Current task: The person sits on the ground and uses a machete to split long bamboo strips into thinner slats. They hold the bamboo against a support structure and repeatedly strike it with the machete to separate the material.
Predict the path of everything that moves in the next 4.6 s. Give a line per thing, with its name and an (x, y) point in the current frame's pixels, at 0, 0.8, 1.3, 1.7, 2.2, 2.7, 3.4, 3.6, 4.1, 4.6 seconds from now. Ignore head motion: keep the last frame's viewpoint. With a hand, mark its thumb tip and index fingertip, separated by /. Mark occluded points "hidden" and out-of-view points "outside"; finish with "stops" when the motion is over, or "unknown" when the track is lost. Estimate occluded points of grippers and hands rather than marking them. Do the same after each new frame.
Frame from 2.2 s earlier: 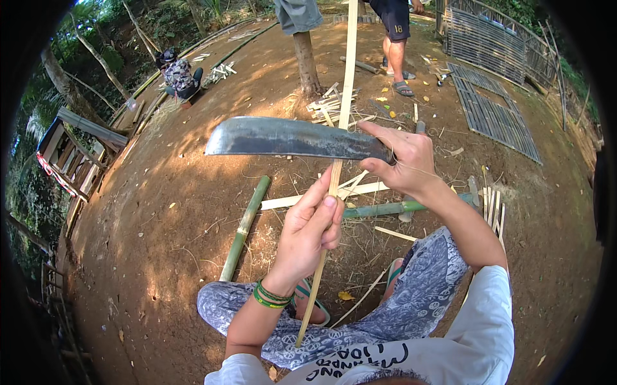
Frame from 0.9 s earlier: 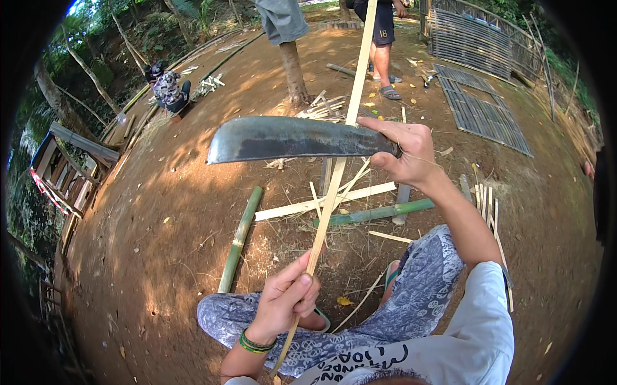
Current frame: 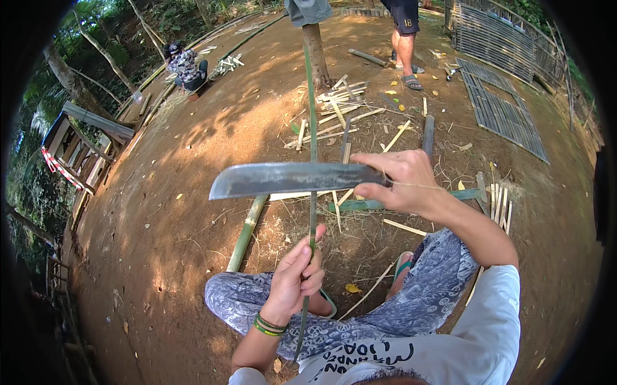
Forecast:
machete: (313, 177) (320, 151) (319, 198) (326, 154) (369, 72) (317, 153) (304, 194) (303, 189) (313, 199) (326, 84)
thin green-backed bamboo strip: (313, 197) (329, 195) (333, 173) (341, 179) (348, 208) (303, 207) (320, 177) (323, 169) (329, 174) (336, 173)
left hand: (305, 248)/(320, 230) (313, 274)/(321, 249) (309, 280)/(316, 257) (307, 296)/(315, 275) (298, 322)/(304, 304) (287, 273)/(300, 250) (303, 246)/(308, 214) (303, 251)/(310, 218) (298, 274)/(313, 242) (299, 289)/(318, 259)
right hand: (354, 195)/(359, 160) (368, 170)/(372, 140) (362, 205)/(362, 164) (377, 169)/(379, 132) (410, 106)/(409, 96) (362, 172)/(363, 159) (347, 209)/(350, 171) (348, 201)/(351, 164) (360, 204)/(358, 154) (389, 115)/(380, 91)

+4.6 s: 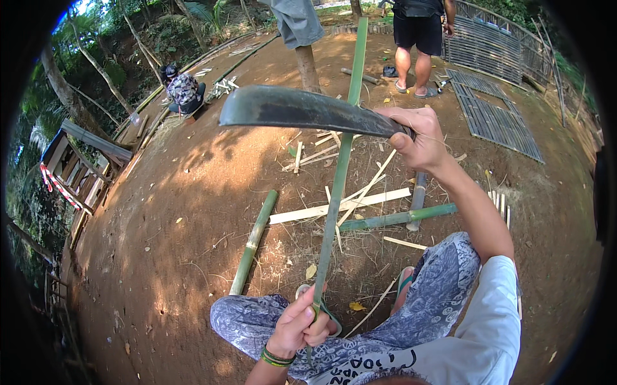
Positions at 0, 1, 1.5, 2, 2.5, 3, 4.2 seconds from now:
machete: (323, 113) (360, 36) (359, 56) (455, 42) (379, 89) (344, 127) (389, 148)
thin green-backed bamboo strip: (335, 197) (338, 199) (339, 210) (336, 221) (297, 185) (260, 180) (267, 224)
left hand: (305, 309)/(322, 280) (322, 290)/(325, 258) (327, 279)/(328, 250) (327, 264)/(341, 250) (304, 190)/(304, 179) (281, 178)/(272, 170) (256, 264)/(260, 272)
right hand: (384, 140)/(374, 116) (358, 92)/(364, 99) (361, 102)/(367, 110) (432, 59)/(431, 64) (383, 127)/(376, 107) (370, 159)/(374, 151) (404, 174)/(411, 178)

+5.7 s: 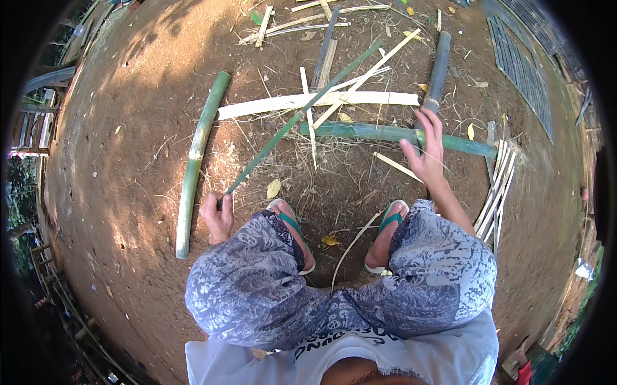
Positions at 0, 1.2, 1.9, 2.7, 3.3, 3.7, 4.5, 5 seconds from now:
machete: (420, 138) hidden (416, 164) stops
thin green-backed bamboo strip: (284, 130) (290, 162) (286, 172) (192, 230) (204, 290) (205, 281) (186, 273) (186, 273)
pale flat bamboo slat: (364, 79) (364, 79) (364, 79) (364, 79) (364, 79) (364, 79) (364, 79) (346, 88)
left hand: (226, 193)/(221, 202) (231, 195)/(216, 203) (258, 191)/(244, 180) (196, 270)/(201, 276) (226, 296)/(212, 297) (228, 295)/(219, 294) (224, 220)/(219, 217) (278, 145)/(275, 135)
right hand: (403, 140)/(418, 112) (349, 144)/(366, 140) (346, 151)/(356, 150) (303, 123)/(289, 104) (336, 158)/(330, 144) (346, 162)/(339, 151) (333, 108)/(339, 115) (317, 120)/(319, 126)

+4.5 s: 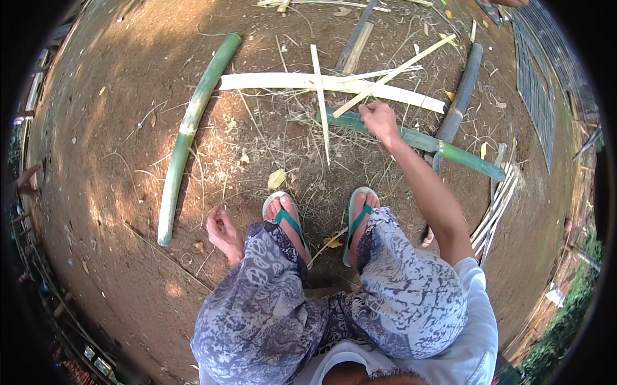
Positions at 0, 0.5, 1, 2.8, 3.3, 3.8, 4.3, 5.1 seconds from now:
machete: (436, 168) (436, 168) (436, 168) hidden (516, 119) (380, 201) (359, 291) (369, 278)
pale flat bamboo slat: (393, 74) (384, 88) (398, 101) (424, 331) (451, 271) (462, 261) (425, 309) (442, 300)
left hand: (223, 213)/(218, 208) (301, 143)/(298, 129) (333, 160)/(339, 141) outside/(333, 340) (385, 347)/(422, 275) (403, 317)/(415, 284) (371, 339)/(384, 312) (366, 343)/(383, 304)
right hand: (360, 105)/(364, 113) (345, 118)/(346, 124) (405, 183)/(414, 171) (573, 255)/(552, 218) (503, 273)/(501, 246) (417, 274)/(450, 246) (393, 323)/(435, 289) (407, 312)/(456, 276)

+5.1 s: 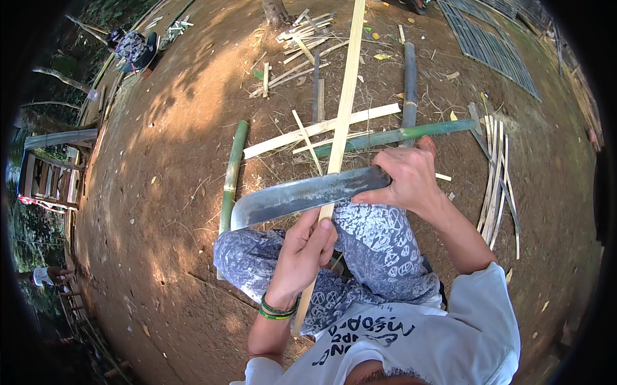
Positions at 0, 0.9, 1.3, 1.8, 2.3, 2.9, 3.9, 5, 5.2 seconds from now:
machete: (323, 191) (330, 218) (362, 143) (328, 217) (326, 198) (323, 227) (329, 240) (324, 227) (324, 225)
pale flat bamboo slat: (336, 159) (346, 193) (347, 207) (345, 187) (349, 193) (345, 192) (350, 193) (345, 192) (345, 193)
left hand: (327, 221)/(333, 198) (343, 248)/(351, 235) (334, 268)/(342, 253) (341, 224)/(348, 216) (336, 246)/(345, 234) (327, 264)/(329, 241) (344, 247)/(353, 246) (338, 234)/(346, 250) (338, 238)/(346, 242)
right hand: (354, 200)/(385, 170) (356, 232)/(372, 182) (380, 177)/(393, 159) (356, 235)/(386, 220) (354, 224)/(386, 213) (349, 238)/(383, 220) (358, 241)/(388, 221) (350, 238)/(373, 202) (350, 239)/(373, 202)

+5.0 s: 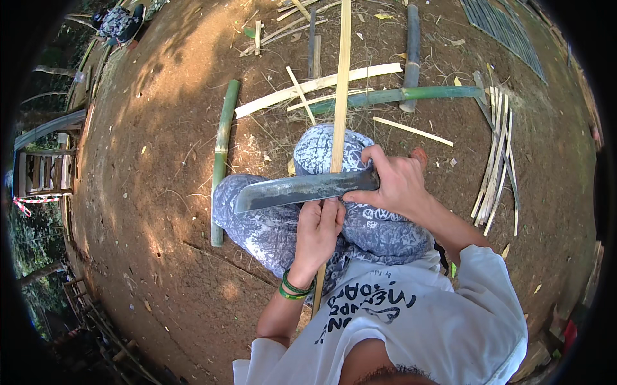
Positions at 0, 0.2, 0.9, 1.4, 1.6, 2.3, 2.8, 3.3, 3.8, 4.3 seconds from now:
machete: (316, 188) (315, 185) (314, 212) (429, 21) (408, 19) (312, 182) (317, 158) (422, 38) (316, 175) (315, 188)
pale flat bamboo slat: (338, 149) (338, 150) (331, 162) (332, 156) (337, 147) (337, 139) (326, 175) (327, 178) (349, 138) (352, 144)
left hand: (332, 196)/(339, 213) (331, 200)/(340, 205) (320, 231)/(330, 234) (307, 275)/(314, 277) (315, 238)/(329, 232) (330, 193)/(334, 172) (312, 258)/(320, 240) (293, 305)/(303, 290) (343, 182)/(336, 149) (343, 199)/(340, 165)
right hand: (345, 200)/(370, 162) (344, 201)/(370, 162) (345, 206)/(376, 167) (445, 52)/(450, 69) (435, 66)/(431, 89) (343, 194)/(375, 175) (354, 176)/(381, 163) (437, 79)/(435, 103) (357, 195)/(378, 175) (348, 204)/(374, 181)

